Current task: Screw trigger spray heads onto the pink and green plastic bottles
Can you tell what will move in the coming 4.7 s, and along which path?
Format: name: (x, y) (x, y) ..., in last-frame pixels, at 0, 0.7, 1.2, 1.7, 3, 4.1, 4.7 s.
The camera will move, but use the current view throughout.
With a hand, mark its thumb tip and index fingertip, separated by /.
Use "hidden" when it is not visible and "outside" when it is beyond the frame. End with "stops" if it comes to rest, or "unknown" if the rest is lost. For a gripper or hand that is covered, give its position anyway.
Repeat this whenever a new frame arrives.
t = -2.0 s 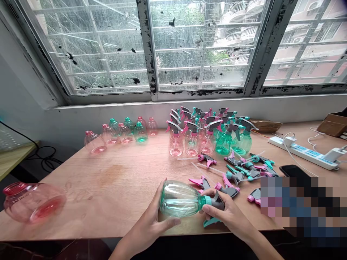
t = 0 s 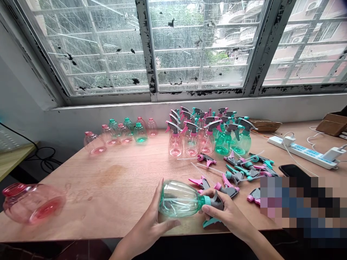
teal and grey spray head: (214, 204) (214, 204) (215, 201) (216, 202) (216, 201) (216, 208) (220, 209)
left hand: (178, 216)/(161, 179) (177, 216)/(162, 177) (179, 221)/(163, 179) (178, 219)/(162, 178) (178, 221)/(163, 178) (175, 221)/(165, 180) (170, 209)/(166, 185)
right hand: (202, 206)/(201, 199) (202, 206)/(201, 198) (203, 203)/(203, 195) (203, 204)/(202, 196) (204, 203)/(203, 196) (204, 202)/(207, 209) (208, 199)/(213, 216)

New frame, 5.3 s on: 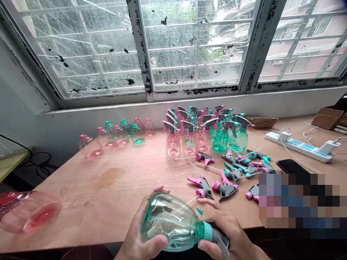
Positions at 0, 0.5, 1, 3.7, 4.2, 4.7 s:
pale green plastic bottle: (171, 224) (182, 195) (177, 152) (173, 158) stops
teal and grey spray head: (216, 235) (225, 208) (199, 144) (177, 139) stops
green plastic bottle: (137, 134) (137, 134) (137, 134) (142, 137) (135, 180) (157, 198)
left hand: (161, 240)/(161, 190) (146, 193)/(167, 174) (196, 182)/(198, 169) (145, 131)/(143, 127) (139, 180)/(132, 158) (167, 208)/(151, 178)
right hand: (201, 246)/(200, 229) (214, 209)/(213, 211) (189, 152)/(195, 148) unknown

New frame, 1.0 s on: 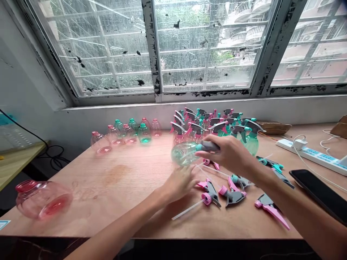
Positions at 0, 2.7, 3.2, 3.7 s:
pale green plastic bottle: (184, 153) (180, 159) stops
teal and grey spray head: (208, 147) (184, 141) stops
green plastic bottle: (144, 134) (149, 136) (143, 178) (165, 197)
left hand: (202, 185)/(204, 171) (152, 131)/(150, 126) (146, 178)/(140, 156) (172, 208)/(157, 178)

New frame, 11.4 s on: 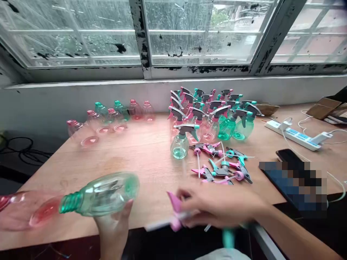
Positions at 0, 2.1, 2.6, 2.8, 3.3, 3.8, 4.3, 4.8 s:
green plastic bottle: (104, 195) hidden (141, 188) (136, 180) (125, 173) (156, 167) (176, 164) (176, 158)
pink and grey spray head: (240, 172) (237, 190) (222, 205) (214, 212) (218, 233) stops
pink and grey spray head: (202, 149) (202, 149) (202, 149) (202, 149) (202, 149) (190, 154) (208, 163) (209, 167)
pink and grey spray head: (214, 150) (214, 150) (214, 150) (214, 150) (214, 150) (198, 154) (217, 162) (213, 168)
teal and grey spray head: (236, 155) (236, 155) (224, 176) (216, 181) (211, 189) (225, 197) (225, 197) (225, 203)
right hand: (185, 226)/(177, 223) (225, 191)/(216, 167) (204, 195)/(200, 173) (198, 201)/(193, 176) (191, 187)/(191, 158) (189, 158)/(180, 151) (210, 167)/(203, 159) (198, 176)/(198, 159)

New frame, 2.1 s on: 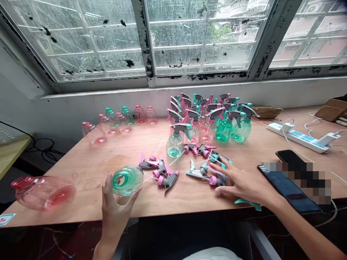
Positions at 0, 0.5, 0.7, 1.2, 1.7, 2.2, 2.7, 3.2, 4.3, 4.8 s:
green plastic bottle: hidden (138, 180) (134, 172) (125, 166) (149, 159) (169, 158) (169, 153) (185, 155) (134, 175) (124, 173)
pink and grey spray head: (218, 178) (202, 189) (193, 194) (184, 199) stops
pink and grey spray head: (191, 149) (191, 149) (191, 149) (191, 149) (182, 149) (196, 156) stops
pink and grey spray head: (206, 151) (206, 151) (206, 151) (206, 151) (191, 150) (208, 158) (205, 164) (208, 166) (215, 171) (215, 171)
teal and grey spray head: (219, 159) (207, 166) (199, 169) (188, 170) (197, 176) (197, 176) (197, 180) (225, 224) hidden (161, 172)
right hand: (217, 188)/(210, 164) (197, 191)/(194, 170) (190, 196)/(187, 173) (183, 180)/(184, 154) (185, 156)/(177, 149) (204, 164)/(198, 158) (193, 172)/(193, 157) (213, 186)/(211, 168) unknown

